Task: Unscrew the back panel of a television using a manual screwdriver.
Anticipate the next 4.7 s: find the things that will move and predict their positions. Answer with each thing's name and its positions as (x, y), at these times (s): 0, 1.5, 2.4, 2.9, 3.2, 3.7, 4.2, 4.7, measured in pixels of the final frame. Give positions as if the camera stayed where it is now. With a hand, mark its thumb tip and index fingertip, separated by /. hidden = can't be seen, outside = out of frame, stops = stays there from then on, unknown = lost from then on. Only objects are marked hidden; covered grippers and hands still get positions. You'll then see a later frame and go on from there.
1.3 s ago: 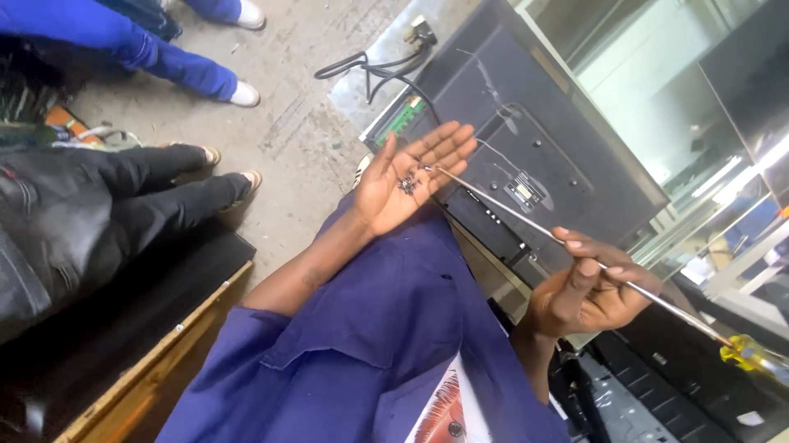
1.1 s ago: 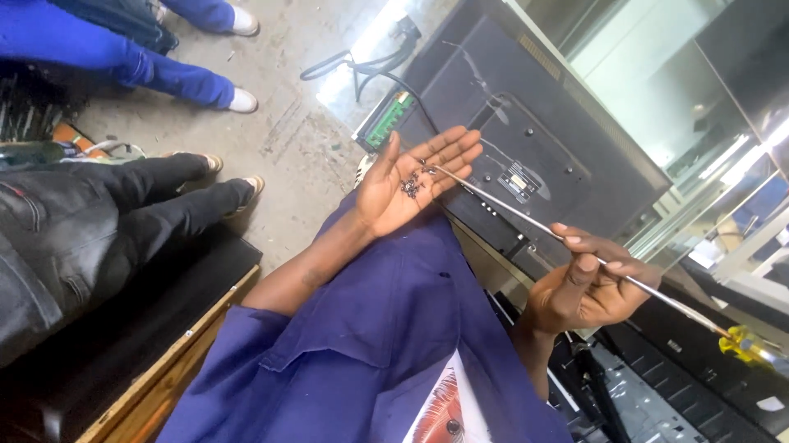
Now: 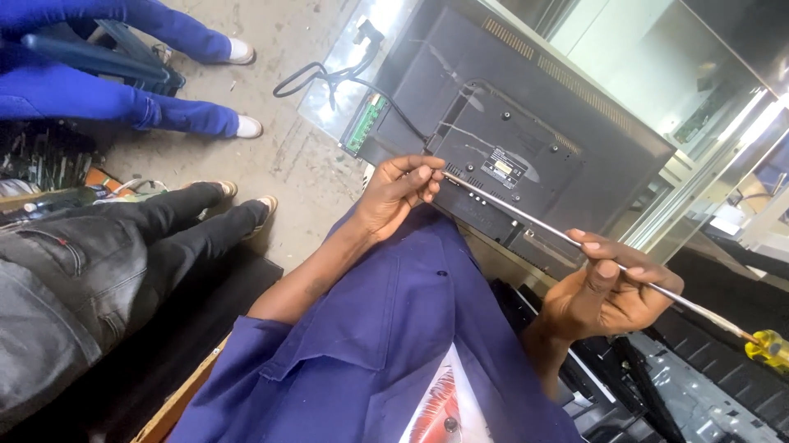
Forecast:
long screwdriver with yellow and black handle: (647, 285) (769, 252) (730, 201) (709, 188) (702, 184) (675, 165) (693, 174) (761, 208)
single small screw: (441, 172) (617, 172) (606, 166) (605, 171) hidden hidden hidden hidden
left hand: (430, 174)/(441, 164) (527, 197)/(496, 204) (525, 198)/(494, 205) (542, 183)/(516, 198) (617, 175)/(616, 154) (609, 167)/(610, 163) (606, 168)/(602, 169) (576, 168)/(562, 173)
right hand: (611, 263)/(631, 275) (697, 203)/(702, 210) (653, 176)/(651, 177) (643, 166)/(651, 178) (645, 165)/(651, 179) (629, 170)/(630, 175) (638, 166)/(652, 186) outside

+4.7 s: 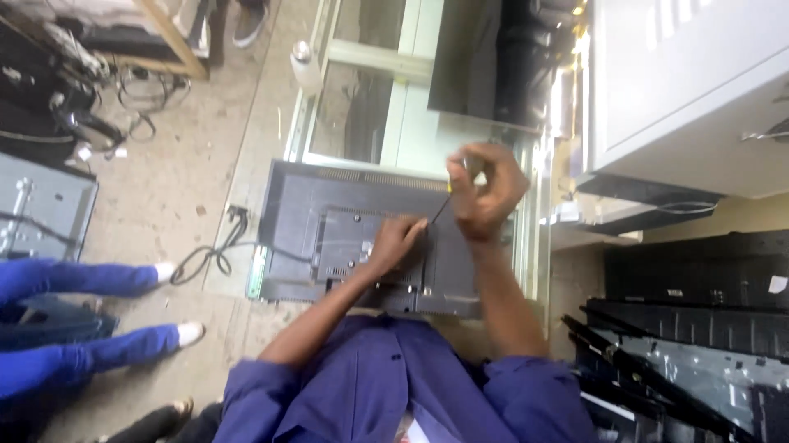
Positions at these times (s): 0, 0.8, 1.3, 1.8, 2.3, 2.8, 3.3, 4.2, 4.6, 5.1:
long screwdriver with yellow and black handle: (452, 187) (465, 197) (478, 194) (466, 193) (455, 185) (457, 191) (454, 189) (450, 192) (461, 193) (465, 193)
left hand: (424, 222)/(422, 230) (411, 248)/(412, 263) stops
right hand: (451, 166)/(459, 155) (479, 193)/(443, 208) (483, 195)/(463, 208) (482, 192)/(483, 190) (486, 178)/(489, 146) (482, 181)/(474, 177) (461, 168)/(461, 173) (459, 185)/(451, 188) (486, 188)/(473, 192) (480, 187)/(487, 184)

